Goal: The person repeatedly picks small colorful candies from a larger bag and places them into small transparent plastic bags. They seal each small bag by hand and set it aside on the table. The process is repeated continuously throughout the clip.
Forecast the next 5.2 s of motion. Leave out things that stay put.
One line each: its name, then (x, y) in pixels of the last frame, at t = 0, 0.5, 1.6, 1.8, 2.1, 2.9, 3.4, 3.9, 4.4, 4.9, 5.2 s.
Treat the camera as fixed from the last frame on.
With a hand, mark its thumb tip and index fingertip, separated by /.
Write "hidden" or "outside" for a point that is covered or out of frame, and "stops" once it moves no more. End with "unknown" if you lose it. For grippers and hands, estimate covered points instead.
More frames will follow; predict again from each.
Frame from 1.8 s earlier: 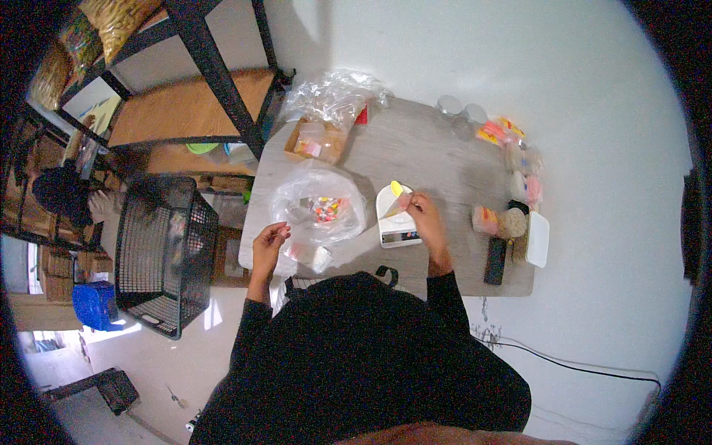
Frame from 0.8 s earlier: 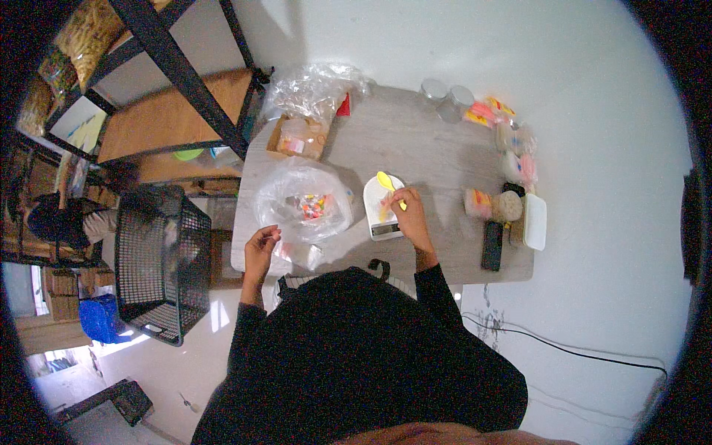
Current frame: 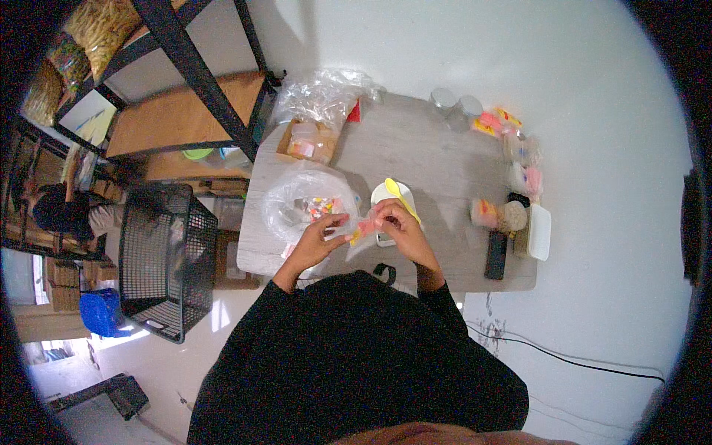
small clear bag of pink and yellow candies: (364, 229) (363, 225) (361, 227) (359, 227) (353, 233) (349, 242) (354, 241) (353, 238) (350, 234) (354, 231) (355, 231)
left hand: (346, 238)/(346, 219) (351, 238)/(349, 223) (347, 241)/(347, 225) (348, 238)/(348, 227) (347, 239)/(347, 230) (348, 235)/(352, 234) (357, 243)/(355, 237) (353, 239)/(352, 233) (350, 235)/(351, 228) (352, 231)/(354, 226) (355, 230)/(358, 227)
right hand: (379, 221)/(380, 221) (380, 219)/(380, 217) (379, 224)/(379, 220) (379, 224)/(378, 220) (371, 228)/(371, 222) (369, 233)/(368, 228) (365, 234)/(367, 231) (369, 231)/(369, 227) (363, 231)/(364, 227) stops

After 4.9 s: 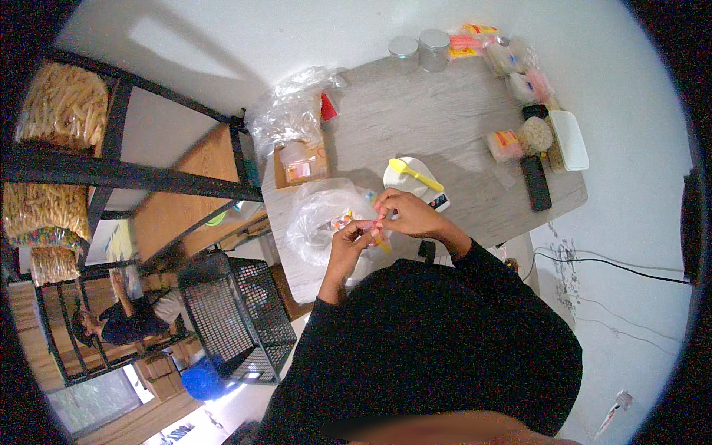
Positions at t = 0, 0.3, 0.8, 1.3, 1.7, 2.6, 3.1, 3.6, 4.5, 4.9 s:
small clear bag of pink and yellow candies: (377, 234) (378, 233) (380, 238) (378, 243) (376, 249) (382, 230) (378, 244) (367, 252) (364, 250) (370, 249)
left hand: (376, 234)/(376, 227) (377, 232)/(379, 227) (375, 231)/(380, 234) (373, 231)/(381, 236) (374, 232)/(382, 238) (382, 235)/(378, 227) (371, 238)/(372, 237) (362, 246)/(363, 246) stops
right hand: (382, 226)/(385, 221) (384, 226)/(387, 220) (383, 230)/(386, 225) (383, 233)/(383, 233) (382, 247)/(377, 242) (389, 221)/(388, 207) (387, 233)/(381, 217) (379, 238)/(370, 224) (371, 240)/(364, 225) (375, 236)/(369, 221)

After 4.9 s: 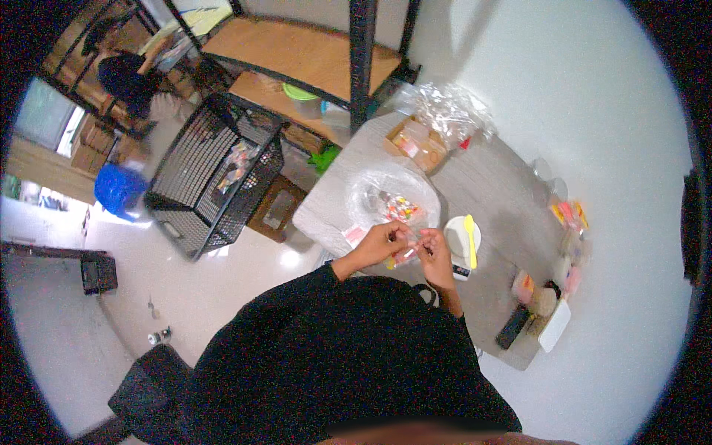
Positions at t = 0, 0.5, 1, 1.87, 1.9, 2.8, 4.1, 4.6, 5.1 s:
small clear bag of pink and yellow candies: (404, 250) (390, 254) (314, 208) hidden hidden hidden hidden hidden hidden
small clear zip bag: hidden hidden hidden hidden hidden (386, 242) (402, 240) (409, 265) (367, 245)
stack of empty clear zip bags: (357, 237) (357, 237) (357, 237) (357, 237) (357, 237) (375, 239) (357, 239) hidden hidden
left hand: (407, 241)/(406, 239) (392, 245)/(390, 245) (311, 202)/(317, 199) (354, 244)/(355, 236) (354, 243)/(354, 236) (378, 248)/(379, 235) (368, 239)/(364, 224) (399, 252)/(399, 252) (363, 232)/(363, 233)
right hand: (415, 246)/(421, 232) (397, 251)/(402, 236) (402, 251)/(407, 235) (414, 254)/(416, 245) (415, 255)/(416, 246) (395, 253)/(400, 234) (412, 244)/(415, 234) (420, 277)/(423, 265) (434, 310)/(434, 305)

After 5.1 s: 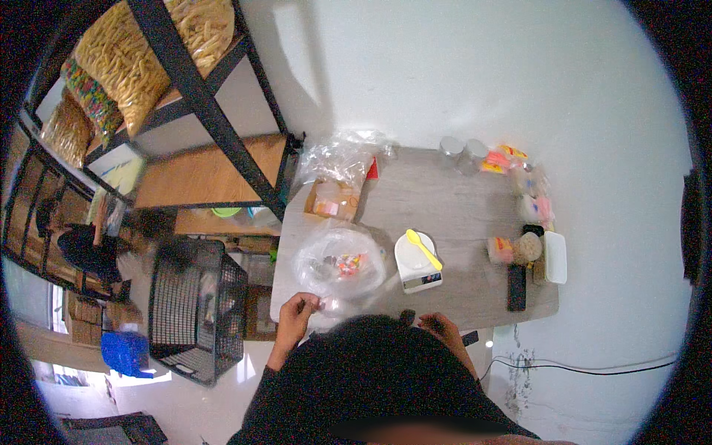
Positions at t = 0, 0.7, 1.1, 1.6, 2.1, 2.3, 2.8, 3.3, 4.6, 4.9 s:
small clear zip bag: (328, 307) (369, 301) (378, 298) (372, 299) (376, 296) (377, 288) (374, 295) hidden hidden hidden
left hand: (318, 300)/(320, 300) (367, 306)/(362, 296) (370, 300)/(363, 299) (366, 298)/(364, 297) (370, 300)/(365, 300) (373, 298)/(367, 283) (364, 301)/(363, 292) (322, 261)/(322, 263) (324, 273)/(321, 271) (330, 271)/(325, 270)
right hand: (422, 325)/(422, 321) (373, 300)/(367, 289) (385, 290)/(387, 274) (377, 293)/(378, 277) (384, 294)/(378, 279) (386, 289)/(383, 276) (380, 288)/(381, 273) (371, 260)/(377, 239) (385, 256)/(388, 236) (365, 273)/(367, 260)

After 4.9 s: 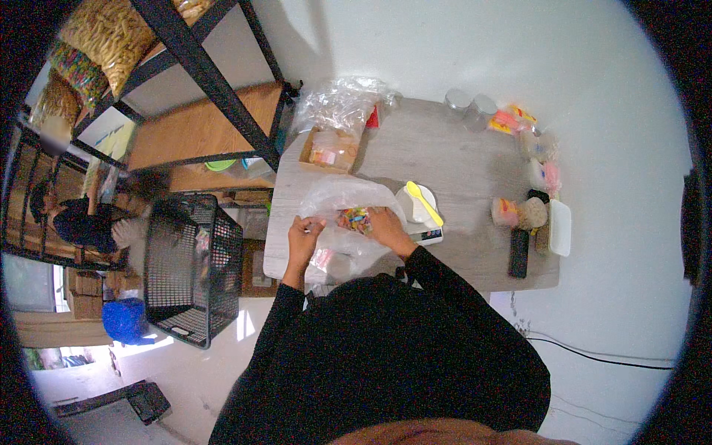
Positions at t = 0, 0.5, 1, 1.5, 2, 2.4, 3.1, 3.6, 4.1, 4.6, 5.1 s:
small clear zip bag: hidden hidden hidden hidden (358, 242) (355, 253) (348, 257) (357, 251) (356, 247) stops
left hand: (325, 223)/(321, 222) (327, 221)/(321, 221) (326, 215)/(322, 215) (318, 222)/(314, 220) (351, 246)/(347, 241) (346, 251)/(338, 244) (345, 262)/(340, 261) (359, 254)/(351, 254) (361, 257)/(353, 231) (362, 254)/(355, 238) (357, 253)/(354, 243)
right hand: (363, 226)/(364, 213) (361, 220)/(359, 212) (357, 200)/(355, 195) (368, 216)/(363, 206) (366, 241)/(365, 236) (365, 249)/(367, 245) (355, 252)/(357, 248) (364, 250)/(358, 247) (363, 247)/(359, 241) (366, 251)/(355, 247) (361, 253)/(361, 248)

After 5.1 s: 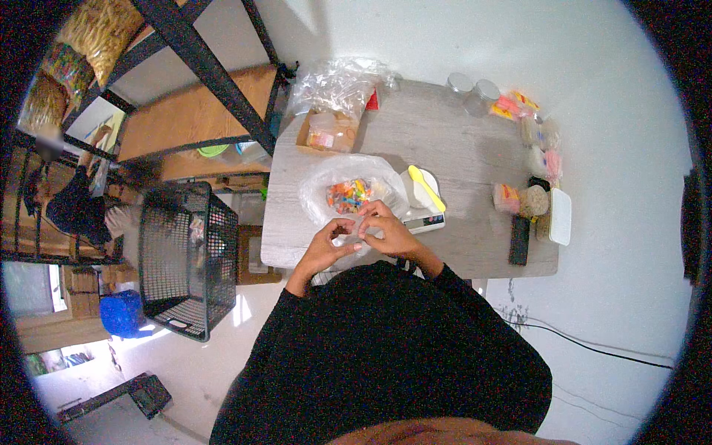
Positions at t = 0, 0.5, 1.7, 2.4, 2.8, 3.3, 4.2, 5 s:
small clear zip bag: (355, 234) (353, 239) (353, 248) (342, 236) (338, 233) (358, 231) (361, 240) (364, 241)
pinch of blue and orange candies: hidden hidden hidden (354, 204) (353, 203) (362, 226) (361, 242) (362, 242)
left hand: (358, 241)/(355, 229) (351, 240)/(353, 234) (359, 253)/(363, 239) (347, 246)/(344, 227) (342, 240)/(341, 223) (356, 229)/(364, 221) (357, 230)/(363, 236) (362, 237)/(364, 236)
right hand: (363, 240)/(363, 235) (360, 236)/(360, 231) (362, 254)/(355, 246) (350, 209)/(351, 195) (357, 205)/(357, 199) (370, 223)/(365, 217) (372, 236)/(367, 233) (373, 239)/(371, 234)

